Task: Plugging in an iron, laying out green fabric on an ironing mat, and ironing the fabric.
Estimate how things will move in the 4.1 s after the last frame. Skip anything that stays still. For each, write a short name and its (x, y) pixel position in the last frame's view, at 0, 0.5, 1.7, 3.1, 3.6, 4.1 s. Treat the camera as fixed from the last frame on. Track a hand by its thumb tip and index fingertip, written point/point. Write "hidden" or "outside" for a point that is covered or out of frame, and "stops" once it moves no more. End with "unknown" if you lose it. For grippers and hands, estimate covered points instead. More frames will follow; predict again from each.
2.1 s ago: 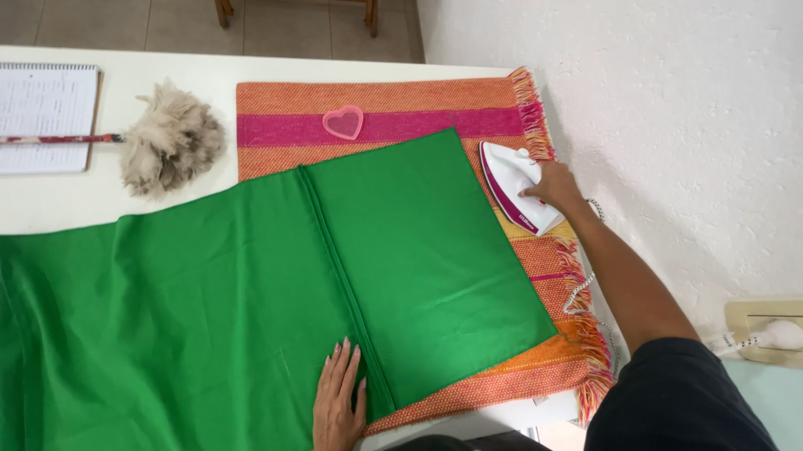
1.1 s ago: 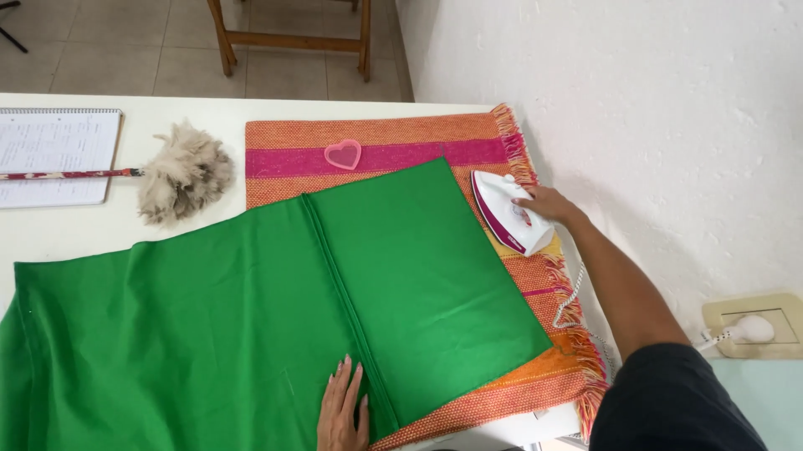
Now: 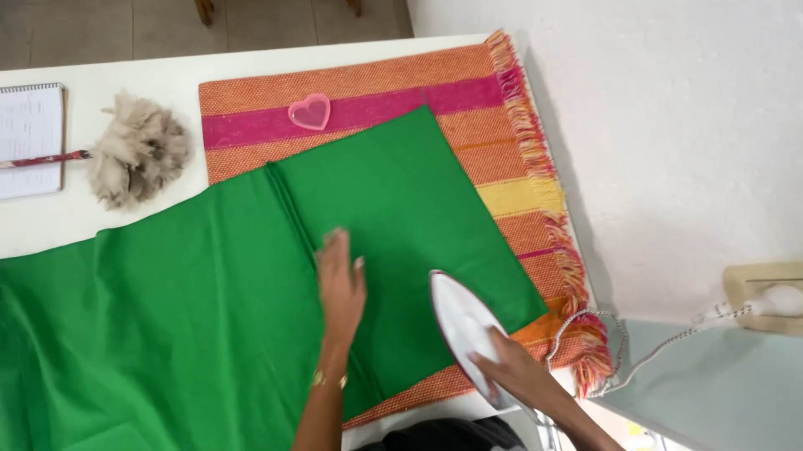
white and magenta iron: (470, 336) (480, 290) (504, 302) (507, 305) (405, 317) (455, 281)
left hand: (361, 260)/(346, 233) (322, 306)/(307, 280) (465, 285)/(461, 251) (247, 398)/(231, 373) (273, 400)/(263, 370) (397, 346)/(389, 316)
right hand: (467, 355)/(474, 339) (472, 289)/(480, 299) (509, 288)/(519, 306) (511, 284)/(520, 299) (398, 306)/(419, 303) (448, 270)/(468, 266)

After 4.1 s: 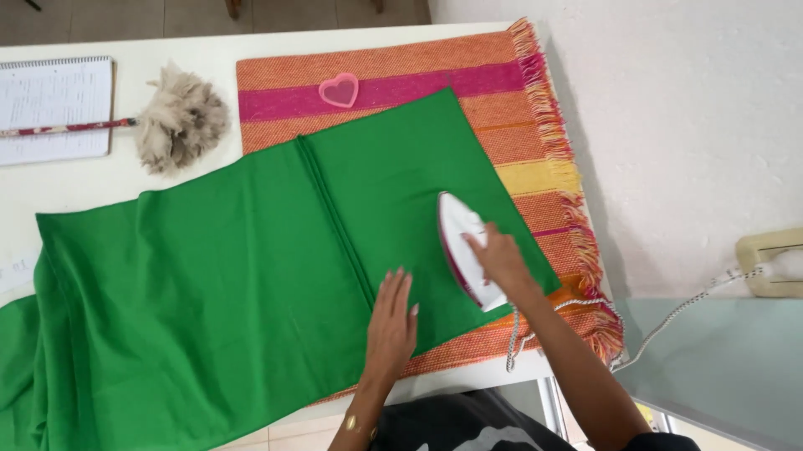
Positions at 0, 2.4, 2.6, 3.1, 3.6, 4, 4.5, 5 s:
white and magenta iron: (470, 251) hidden hidden hidden (536, 226) (498, 381) (427, 404) (407, 381)

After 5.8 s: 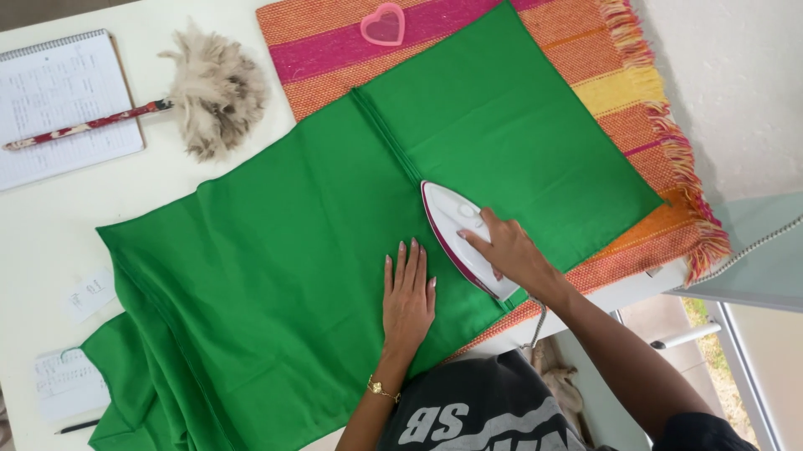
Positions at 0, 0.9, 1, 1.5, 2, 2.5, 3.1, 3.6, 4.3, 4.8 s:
white and magenta iron: (465, 238) (387, 132) (383, 132) (388, 127) (451, 225) (504, 305) (508, 301) (445, 226) (379, 124) (377, 118)
left hand: (434, 277)/(424, 248) (431, 278)/(417, 247) (430, 278)/(417, 247) (428, 277)/(416, 247) (409, 278)/(408, 247) (415, 278)/(414, 247) (417, 280)/(415, 249) (419, 284)/(399, 253) stops
right hand: (460, 239)/(478, 235) (370, 109)/(390, 110) (365, 108)/(385, 102) (370, 102)/(390, 104) (444, 215)/(461, 210) (497, 316)/(515, 304) (507, 307)/(524, 296) (441, 219)/(459, 218) (361, 100)/(381, 103) (359, 92)/(380, 95)

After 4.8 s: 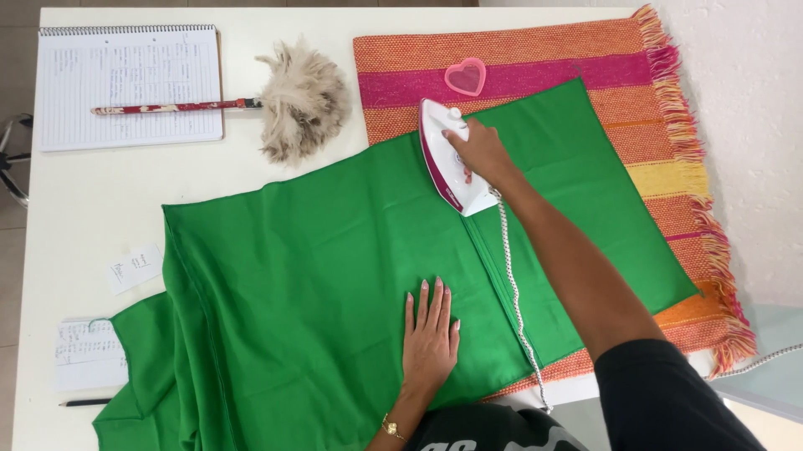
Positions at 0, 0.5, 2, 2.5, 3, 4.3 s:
white and magenta iron: (453, 157) (480, 224) (533, 324) (474, 205) (457, 159) (533, 358)
right hand: (445, 131)/(459, 136) (475, 209)/(488, 202) (540, 326)/(552, 316) (469, 186)/(482, 183) (446, 136)/(461, 142) (537, 366)/(551, 350)

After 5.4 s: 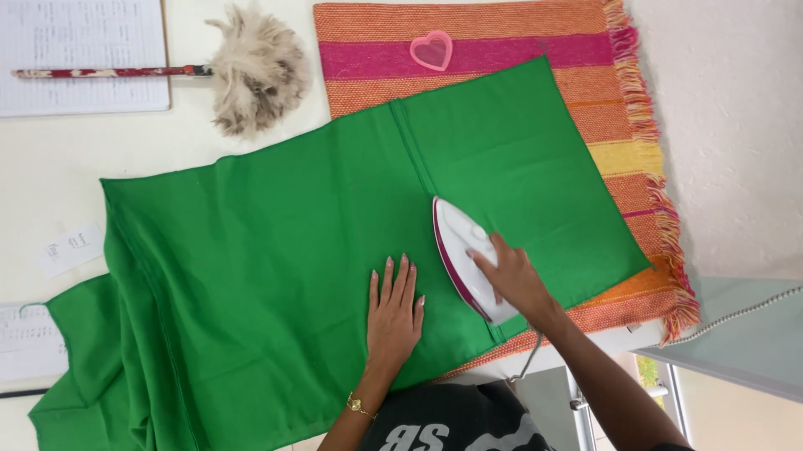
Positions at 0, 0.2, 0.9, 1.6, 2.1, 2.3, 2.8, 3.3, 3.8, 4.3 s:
white and magenta iron: (472, 261) (453, 206) (428, 143) (460, 226) (499, 338) (508, 336) (506, 340) (621, 305) (640, 205) (635, 169)
left hand: (422, 296)/(415, 264) (424, 296)/(415, 264) (423, 297)/(412, 263) (423, 296)/(412, 264) (423, 297)/(413, 264) (424, 297)/(414, 264) (425, 297)/(415, 264) (426, 295)/(415, 264) (504, 327)/(503, 297) (521, 342)/(530, 323)
right hand: (461, 259)/(480, 251) (442, 191)/(459, 188) (412, 117)/(429, 123) (455, 216)/(469, 212) (504, 342)/(517, 331) (512, 343)/(526, 337) (517, 347)/(530, 332) (645, 298)/(653, 292) (665, 189)/(675, 182) (632, 202)/(636, 183)

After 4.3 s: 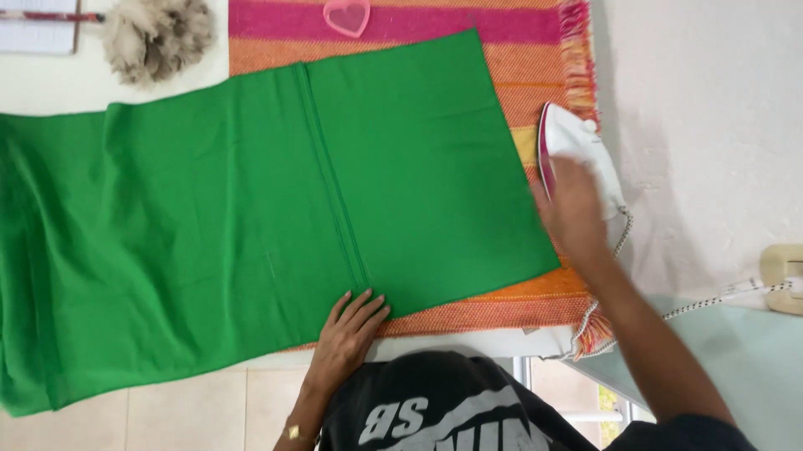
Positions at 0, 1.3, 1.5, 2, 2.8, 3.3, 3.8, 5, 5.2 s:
green fabric: (257, 210) (246, 211) (248, 210) (247, 206) (243, 209) (260, 208) (298, 211) (248, 134) (283, 148)
left hand: (378, 326)/(389, 307) (365, 284)/(358, 282) (365, 286)/(356, 287) (366, 290)/(353, 289) (365, 289)/(352, 288) (340, 319)/(346, 311) (309, 336)/(332, 316) (34, 346)/outside (167, 337)/(147, 320)
right hand: (529, 192)/(537, 172) (539, 245)/(540, 243) (539, 246)/(540, 245) (540, 245)/(544, 245) (540, 244)/(545, 246) (485, 302)/(485, 294) (375, 284)/(371, 273) (591, 4)/outside (574, 65)/(579, 55)

